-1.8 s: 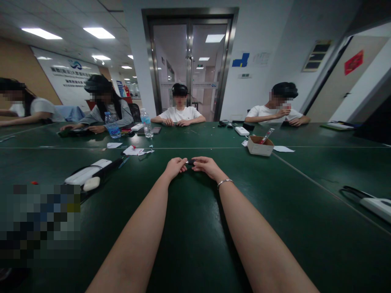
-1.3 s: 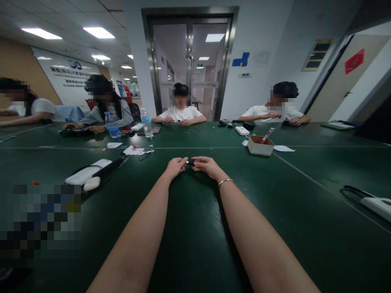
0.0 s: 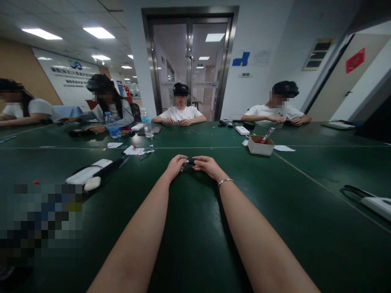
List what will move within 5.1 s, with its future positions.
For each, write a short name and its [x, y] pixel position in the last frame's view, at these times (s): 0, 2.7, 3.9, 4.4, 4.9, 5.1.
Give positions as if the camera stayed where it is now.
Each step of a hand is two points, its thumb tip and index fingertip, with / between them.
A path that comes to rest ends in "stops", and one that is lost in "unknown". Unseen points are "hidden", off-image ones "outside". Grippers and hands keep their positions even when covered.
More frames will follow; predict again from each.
left hand: [186, 158]/[187, 159] [199, 234]/[222, 216] [188, 164]/[187, 162] stops

